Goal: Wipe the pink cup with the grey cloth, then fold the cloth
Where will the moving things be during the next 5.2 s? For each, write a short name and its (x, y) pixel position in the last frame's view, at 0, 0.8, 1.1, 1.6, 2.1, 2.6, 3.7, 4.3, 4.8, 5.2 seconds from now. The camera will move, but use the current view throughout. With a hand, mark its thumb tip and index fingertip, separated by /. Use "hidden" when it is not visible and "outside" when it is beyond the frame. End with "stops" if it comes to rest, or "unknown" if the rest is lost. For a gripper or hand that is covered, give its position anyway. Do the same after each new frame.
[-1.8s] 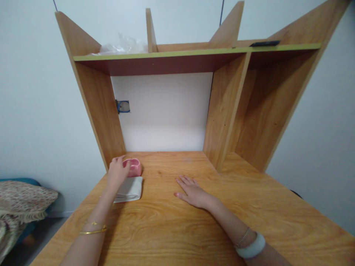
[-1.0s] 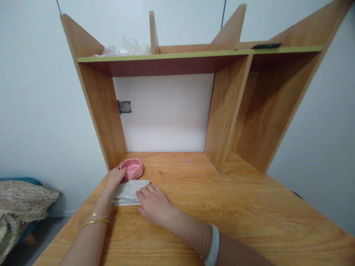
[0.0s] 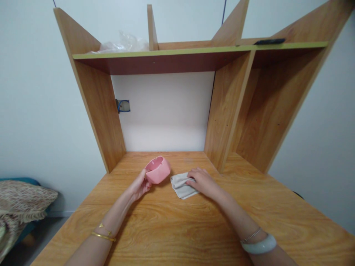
pink faceted cup: (158, 170) (164, 180) (164, 183) (164, 181) (173, 185) (172, 188) (177, 175) (170, 180) (172, 170) (174, 174)
grey cloth: (185, 185) (201, 161) (204, 180) (198, 180) (201, 180) (200, 179) (191, 193) (208, 188) (191, 193) (191, 194)
left hand: (151, 168)/(154, 173) (156, 171)/(159, 173) (157, 172)/(160, 171) (163, 177)/(163, 166) (172, 193)/(173, 170) (173, 189)/(173, 169) (179, 192)/(168, 171) (170, 185)/(161, 163) (177, 187)/(163, 165) (178, 191)/(167, 166)
right hand: (187, 182)/(187, 182) (200, 161)/(195, 156) (182, 175)/(175, 171) (175, 178)/(180, 170) (181, 180)/(183, 164) (180, 182)/(179, 165) (182, 174)/(193, 159) (183, 178)/(186, 158) (178, 175)/(187, 161) unknown

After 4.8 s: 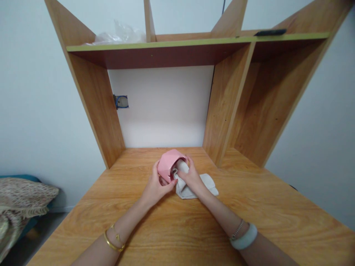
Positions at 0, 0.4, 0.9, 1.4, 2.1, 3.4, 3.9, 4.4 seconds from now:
pink faceted cup: (171, 165) (173, 168) (171, 176) (171, 177) (172, 167) (170, 175) (172, 165) (173, 168)
left hand: (176, 181)/(162, 160) (177, 185)/(166, 161) (173, 188)/(165, 163) (171, 182)/(162, 159) (174, 182)/(162, 159) (171, 181)/(161, 157) (177, 183)/(167, 167) (175, 185)/(166, 165)

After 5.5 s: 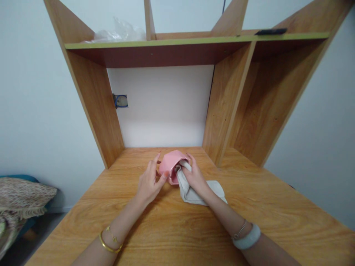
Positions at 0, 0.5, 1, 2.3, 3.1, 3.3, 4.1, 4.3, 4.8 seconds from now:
pink faceted cup: (174, 165) (171, 164) (173, 170) (161, 165) (167, 166) (174, 166) (206, 164) stops
grey cloth: (192, 194) (187, 201) (191, 201) (204, 195) (178, 217) stops
left hand: (166, 172)/(160, 154) (173, 178)/(160, 160) (175, 185)/(166, 163) (152, 164)/(151, 165) (164, 169)/(156, 164) (171, 174)/(163, 164) (170, 178)/(172, 180) (173, 181)/(174, 181) (175, 190)/(175, 188)
right hand: (182, 167)/(186, 153) (172, 172)/(172, 171) (178, 172)/(187, 159) (198, 174)/(200, 172) (178, 167)/(178, 161) (185, 167)/(180, 159) (216, 162)/(212, 158) (217, 162)/(213, 159) (194, 166)/(196, 171)

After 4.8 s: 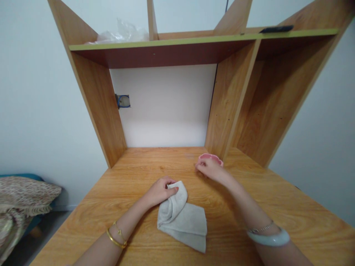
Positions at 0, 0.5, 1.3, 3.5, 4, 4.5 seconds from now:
grey cloth: (181, 216) (179, 211) (178, 193) (183, 191) (209, 190) (220, 186)
left hand: (178, 190)/(178, 188) (163, 177)/(162, 176) (144, 174)/(142, 171) unknown
right hand: (197, 166)/(199, 171) (196, 202)/(192, 202) (208, 194)/(208, 191) (190, 181)/(196, 184) (218, 186)/(221, 186) (223, 175)/(223, 176)

